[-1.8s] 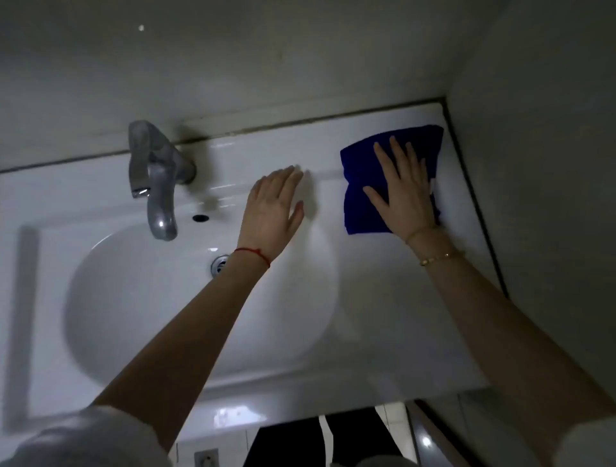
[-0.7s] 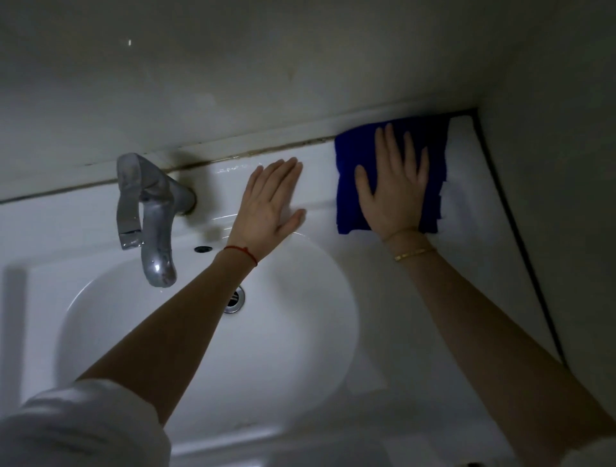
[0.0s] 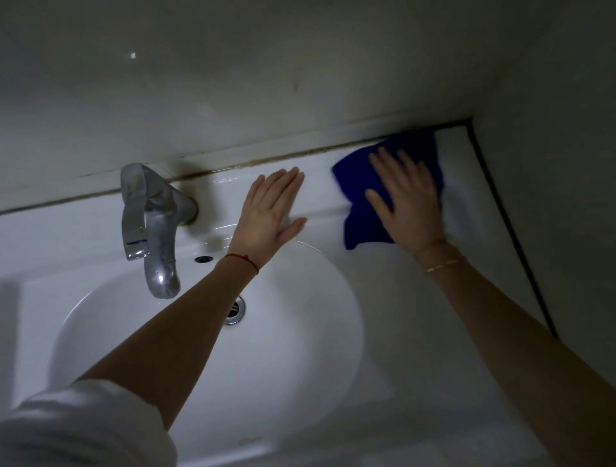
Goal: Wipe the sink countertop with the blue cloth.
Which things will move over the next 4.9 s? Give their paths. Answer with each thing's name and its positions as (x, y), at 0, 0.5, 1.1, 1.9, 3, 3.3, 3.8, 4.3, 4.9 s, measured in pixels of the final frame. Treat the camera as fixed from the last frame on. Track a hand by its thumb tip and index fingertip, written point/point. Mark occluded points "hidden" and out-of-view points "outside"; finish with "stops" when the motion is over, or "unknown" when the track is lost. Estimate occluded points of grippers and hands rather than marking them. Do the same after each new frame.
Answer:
blue cloth: (389, 188) (388, 189) (415, 181) (365, 190) (465, 244) (456, 227) (473, 280) (454, 219) (413, 206)
left hand: (304, 213)/(296, 172) (304, 213)/(296, 174) (285, 216)/(268, 173) (285, 218)/(270, 175) (345, 209)/(351, 163) stops
right hand: (373, 188)/(378, 157) (371, 188)/(378, 158) (394, 172)/(407, 146) (335, 185)/(350, 153) (449, 240)/(479, 211) (430, 217)/(460, 183) (451, 267)/(490, 237) (437, 206)/(457, 174) (387, 185)/(415, 157)

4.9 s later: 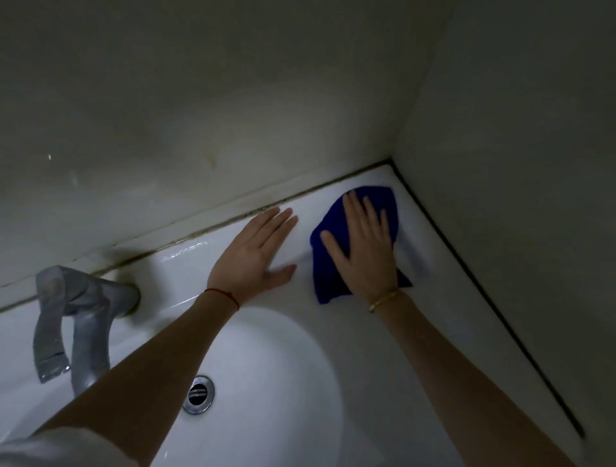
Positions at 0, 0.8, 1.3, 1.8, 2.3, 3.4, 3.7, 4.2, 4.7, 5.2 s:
blue cloth: (358, 245) (357, 223) (407, 248) (435, 297) (486, 382) (403, 262) (383, 325) (354, 337) (353, 317) (352, 326)
left hand: (293, 261)/(289, 215) (295, 258)/(289, 213) (294, 260)/(290, 216) (315, 272)/(324, 232) (320, 258)/(335, 226) (318, 255)/(332, 225) (318, 257)/(332, 223) (294, 260)/(301, 221) stops
right hand: (327, 230)/(349, 198) (320, 217)/(344, 183) (374, 250)/(405, 209) (396, 292)/(430, 250) (446, 364)/(494, 330) (375, 254)/(398, 217) (351, 319)/(365, 281) (314, 332)/(336, 286) (317, 311)/(336, 272) (317, 321)/(336, 280)

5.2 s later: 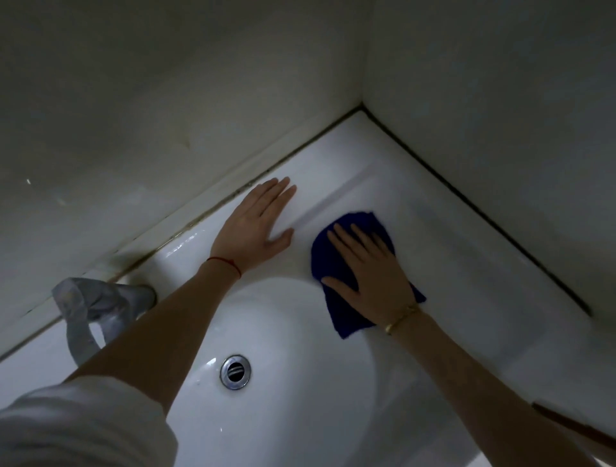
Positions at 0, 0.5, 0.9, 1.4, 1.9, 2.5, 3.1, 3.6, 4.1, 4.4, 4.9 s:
blue cloth: (360, 272) (364, 267) (376, 256) (399, 305) (440, 308) (364, 234) (357, 247) (340, 178) (361, 159) (407, 195) (463, 253)
left hand: (290, 225)/(287, 186) (290, 225)/(287, 185) (290, 224)/(287, 185) (291, 227)/(289, 187) (290, 227)/(287, 187) (289, 224)/(286, 185) (290, 222)/(286, 184) (290, 224)/(280, 180) (290, 223)/(278, 181) (290, 224)/(282, 186) (373, 284)/(378, 244)
right hand: (326, 275)/(335, 234) (329, 272)/(337, 231) (340, 256)/(355, 220) (363, 295)/(386, 261) (408, 292)/(439, 256) (329, 231)/(350, 198) (327, 248)/(332, 217) (317, 172)/(323, 148) (328, 167)/(346, 127) (377, 203)/(395, 159) (431, 257)/(453, 210)

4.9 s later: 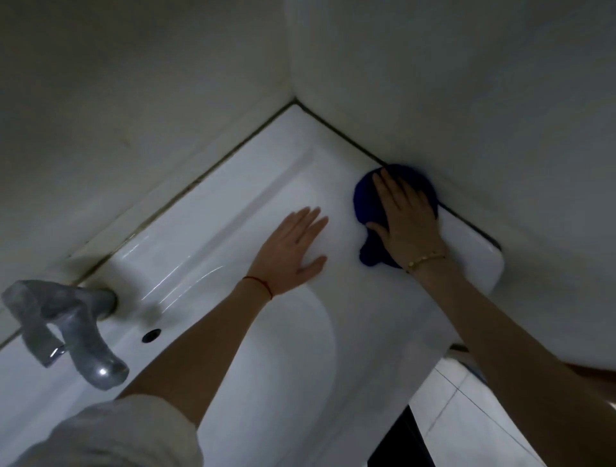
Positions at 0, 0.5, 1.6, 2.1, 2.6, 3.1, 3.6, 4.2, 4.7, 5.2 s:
blue cloth: (395, 214) (452, 262) (450, 281) (442, 296) (423, 322) (412, 335) (403, 348) (395, 352) (400, 344) (385, 362)
left hand: (323, 254)/(322, 218) (357, 281)/(357, 243) (382, 289)/(385, 254) (384, 301)/(380, 264) (383, 309)/(376, 267) (356, 385)/(348, 339) outside/(335, 406) outside/(327, 413) outside/(331, 416) outside/(329, 414)
right hand: (370, 222)/(381, 177) (421, 260)/(465, 231) (460, 268)/(489, 269) (447, 278)/(488, 277) (431, 302)/(476, 298) (412, 321)/(453, 315) (400, 333)/(445, 331) (392, 337)/(441, 338) (404, 324)/(442, 326) (382, 348)/(435, 342)

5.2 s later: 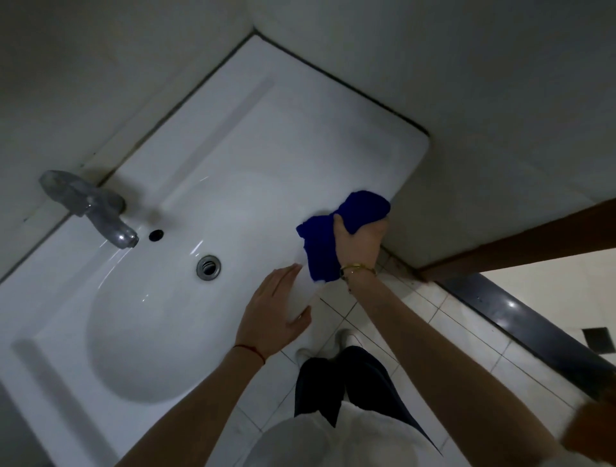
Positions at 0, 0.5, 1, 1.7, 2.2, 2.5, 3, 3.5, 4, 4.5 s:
blue cloth: (339, 231) (335, 237) (361, 204) (312, 268) (281, 304) (263, 330) (301, 276) (307, 273) (324, 249) (358, 206)
left hand: (309, 307)/(294, 265) (309, 306)/(295, 268) (308, 306)/(294, 269) (257, 372)/(246, 327) (238, 394)/(224, 348) (238, 394)/(234, 364) (238, 394)/(226, 347) (276, 353)/(263, 311) (278, 345)/(266, 303) (276, 343)/(265, 303)
right hand: (333, 216)/(380, 216) (329, 218)/(374, 220) (361, 190)/(394, 197) (308, 254)/(336, 255) (275, 290)/(302, 293) (258, 318)/(290, 313) (298, 261)/(325, 263) (304, 257)/(333, 258) (320, 238)/(350, 238) (357, 185)/(391, 197)

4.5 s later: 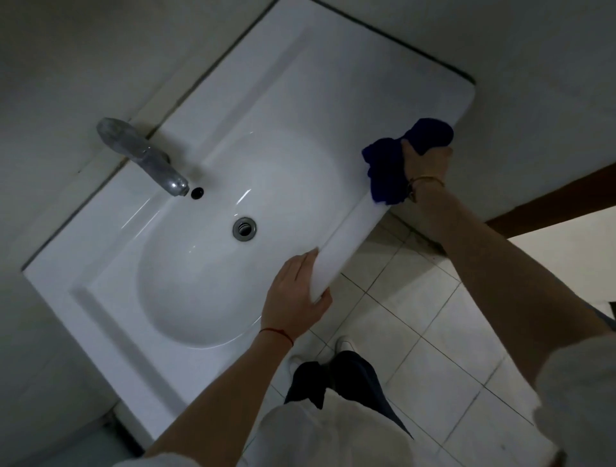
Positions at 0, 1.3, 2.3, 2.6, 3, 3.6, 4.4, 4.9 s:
blue cloth: (402, 158) (276, 318) (259, 341) (285, 302) (330, 249) (415, 143) (410, 153) (387, 183)
left hand: (325, 288)/(312, 250) (227, 413)/(222, 359) (230, 409)/(229, 367) (230, 409)/(226, 357) (295, 330)/(287, 292) (363, 241)/(347, 206) stops
right hand: (404, 134)/(435, 149) (270, 304)/(303, 303) (255, 331)/(290, 327) (281, 288)/(315, 290) (329, 232)/(359, 240) (417, 115)/(451, 133) (408, 127)/(443, 140) (386, 166)/(420, 169)

